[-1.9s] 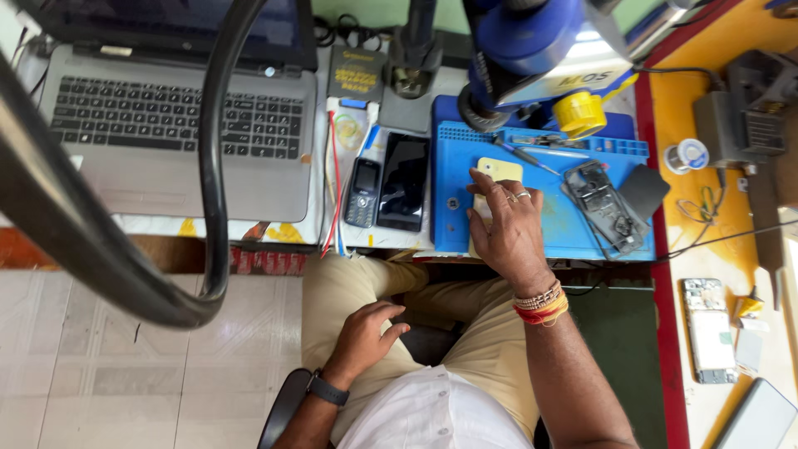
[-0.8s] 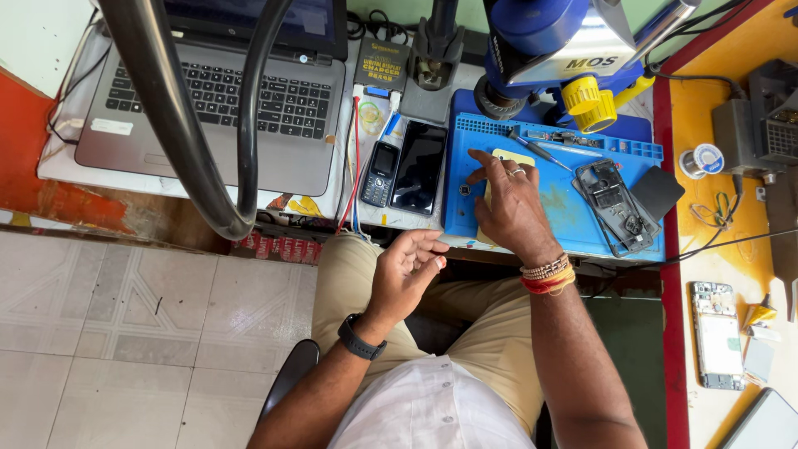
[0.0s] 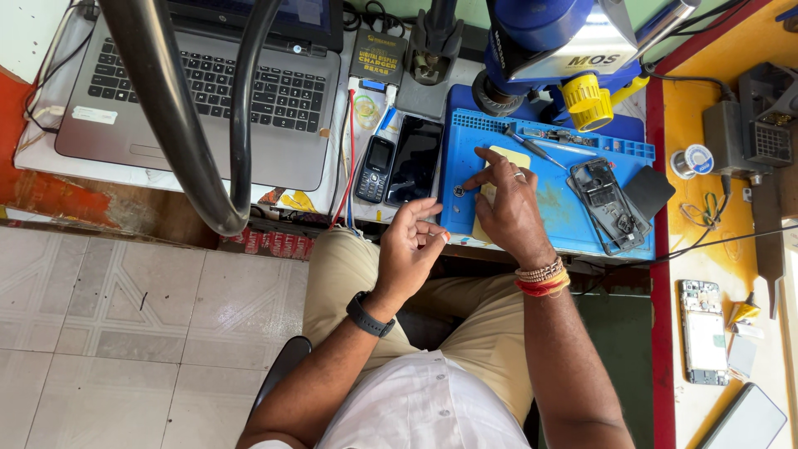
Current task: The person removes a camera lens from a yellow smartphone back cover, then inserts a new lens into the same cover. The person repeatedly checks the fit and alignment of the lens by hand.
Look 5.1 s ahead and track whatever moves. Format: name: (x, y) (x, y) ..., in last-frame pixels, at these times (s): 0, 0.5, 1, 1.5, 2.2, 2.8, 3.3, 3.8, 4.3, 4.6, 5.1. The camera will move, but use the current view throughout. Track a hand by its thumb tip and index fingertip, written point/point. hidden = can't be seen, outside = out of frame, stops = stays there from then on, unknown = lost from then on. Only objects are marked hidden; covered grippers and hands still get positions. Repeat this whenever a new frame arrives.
small round camera lens: (459, 191) (459, 191) (459, 191) (459, 191) (459, 191) (454, 195) (454, 195) (483, 209) (520, 227) (477, 235) (457, 246)
left hand: (445, 235)/(434, 200) (446, 222)/(431, 183) (441, 219)/(429, 183) (440, 222)/(429, 185) (431, 212)/(425, 182) (427, 210)/(423, 181) (428, 210)/(424, 181) (440, 215)/(432, 187) (494, 258)/(486, 233) (458, 243)/(470, 229) (444, 251)/(449, 222)
right hand: (480, 199)/(478, 152) (466, 207)/(478, 152) (462, 206)/(474, 152) (459, 204)/(475, 155) (458, 206)/(472, 154) (456, 202)/(464, 148) (455, 206)/(462, 144) (463, 211)/(499, 129) (521, 245)/(540, 154) (472, 252)/(552, 185) (458, 261)/(512, 196)

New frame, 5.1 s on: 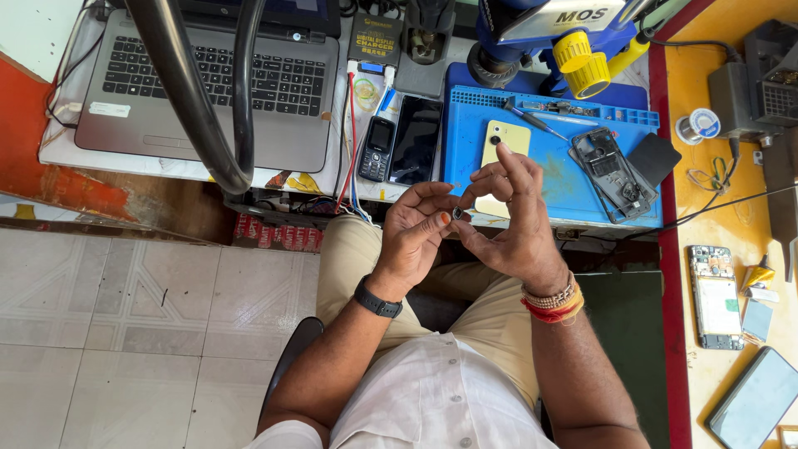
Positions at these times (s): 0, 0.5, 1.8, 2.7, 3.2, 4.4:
small round camera lens: (458, 213) (459, 215) (449, 177) (458, 185) (465, 187) (465, 161)
left hand: (443, 215)/(447, 187) (442, 219)/(443, 187) (439, 175)/(440, 148) (448, 186)/(448, 152) (458, 191)/(454, 152) (461, 167)/(448, 130)
right hand: (456, 222)/(501, 146) (454, 223)/(493, 147) (470, 199)/(537, 147) (513, 212)/(551, 146) (520, 214)/(549, 151) (522, 210)/(552, 148)

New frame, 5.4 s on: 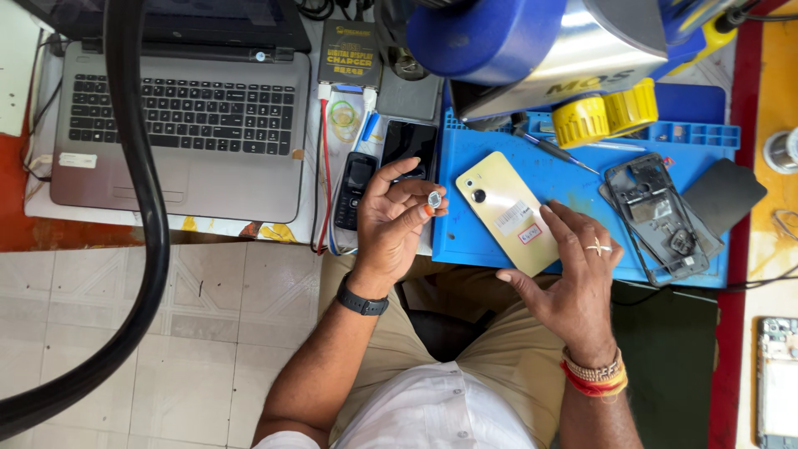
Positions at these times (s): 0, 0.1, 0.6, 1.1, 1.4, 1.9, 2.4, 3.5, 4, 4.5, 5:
small round camera lens: (434, 200) (434, 197) (436, 199) (438, 194) (434, 197) (444, 199) (449, 202) (426, 206) (426, 220) (421, 212) (458, 245)
left hand: (427, 207)/(414, 162) (427, 204)/(415, 159) (433, 208)/(414, 159) (433, 206)/(413, 160) (431, 207)/(409, 160) (440, 207)/(424, 156) (445, 210)/(424, 157) (422, 215)/(404, 158) (420, 229)/(406, 168) (413, 223)/(403, 175) (452, 255)/(435, 203)
right hand: (495, 274)/(543, 210) (492, 271)/(542, 208) (495, 271)/(541, 209) (503, 262)/(536, 206) (506, 258)/(545, 201) (507, 258)/(559, 220) (513, 263)/(562, 220) (515, 267)/(581, 217) (511, 272)/(576, 215) (510, 274)/(572, 219) (514, 278)/(530, 283)

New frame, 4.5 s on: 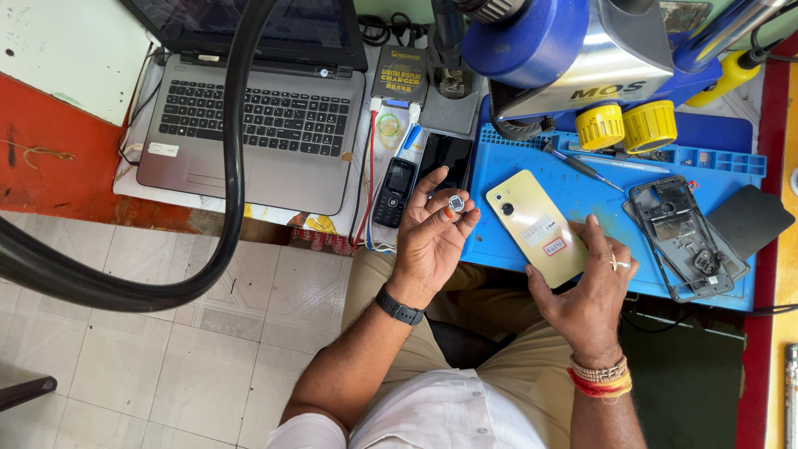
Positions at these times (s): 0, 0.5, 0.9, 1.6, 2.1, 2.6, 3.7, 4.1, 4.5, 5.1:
small round camera lens: (455, 203) (487, 234) (508, 255) (513, 260) (511, 256) (535, 212) (472, 197) (477, 200) (477, 206) (473, 210)
left hand: (449, 211)/(442, 171) (480, 241)/(469, 197) (502, 263)/(485, 217) (511, 266)/(497, 225) (500, 263)/(491, 228) (481, 251)/(472, 227) (454, 237)/(445, 220) (457, 241)/(446, 221) (456, 247)/(443, 227) (460, 250)/(449, 232)
right hand: (533, 270)/(592, 218) (536, 264)/(550, 265) (516, 261)/(523, 271) (523, 261)/(528, 269) (521, 253)/(527, 256) (552, 215)/(552, 213) (492, 193)/(493, 197) (495, 196)/(498, 200) (492, 198)/(495, 202) (485, 201)/(490, 201)

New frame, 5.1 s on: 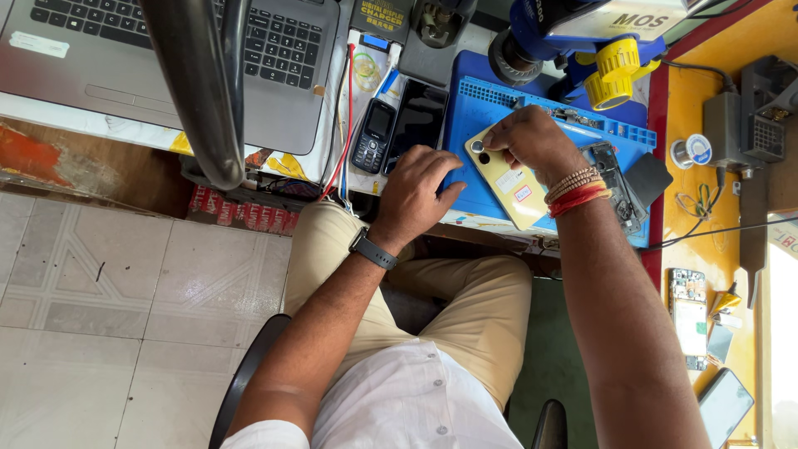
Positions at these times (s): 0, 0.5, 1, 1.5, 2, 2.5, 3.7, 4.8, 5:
yellow smartphone back cover: (509, 178) (509, 178) (509, 178) (509, 178) (509, 178) (509, 178) (512, 188) (517, 209) (518, 211)
small round camera lens: (478, 146) (476, 146) (479, 144) (482, 142) (485, 138) (488, 130) (532, 137) (568, 161) hidden
left hand: (464, 185)/(458, 164) (464, 185)/(466, 156) (473, 184)/(475, 151) (475, 180)/(481, 149) (478, 176)/(482, 147) (477, 171)/(473, 143) (527, 178)/(524, 152) (555, 198)/(563, 161) (555, 200)/(565, 162)
right hand: (483, 140)/(484, 142) (483, 142)/(483, 144) (490, 142)/(490, 144) (491, 142)/(494, 144) (491, 139)/(496, 141) (515, 130)/(512, 126) (542, 198)/(612, 164) (572, 165)/(574, 145) (572, 164)/(573, 145)

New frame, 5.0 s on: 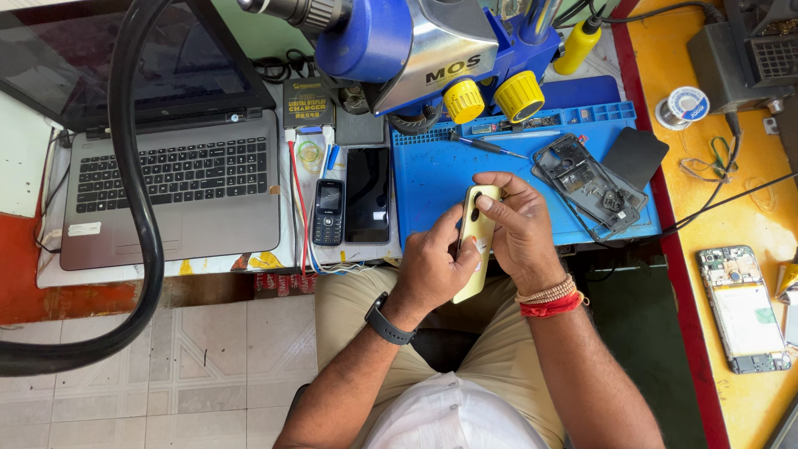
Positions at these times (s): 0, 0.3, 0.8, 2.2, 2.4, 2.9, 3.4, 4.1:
yellow smartphone back cover: (475, 243) (476, 244) (475, 246) (472, 252) (470, 254) (474, 262) (468, 255) (458, 253)
small round camera lens: hidden hidden hidden (462, 211) (460, 211) (456, 209) (452, 206) (434, 206)
left hand: (473, 240)/(469, 202) (475, 242)/(471, 202) (470, 246)/(469, 207) (456, 250)/(455, 212) (454, 250)/(453, 214) (459, 258)/(457, 213) (448, 249)/(448, 209) (424, 203)/(436, 210)
right hand: (479, 199)/(479, 179) (480, 201)/(479, 181) (479, 205)/(481, 188) (469, 212)/(467, 194) (473, 209)/(468, 195) (464, 212)/(463, 203) (469, 201)/(456, 187) (461, 222)/(461, 190)

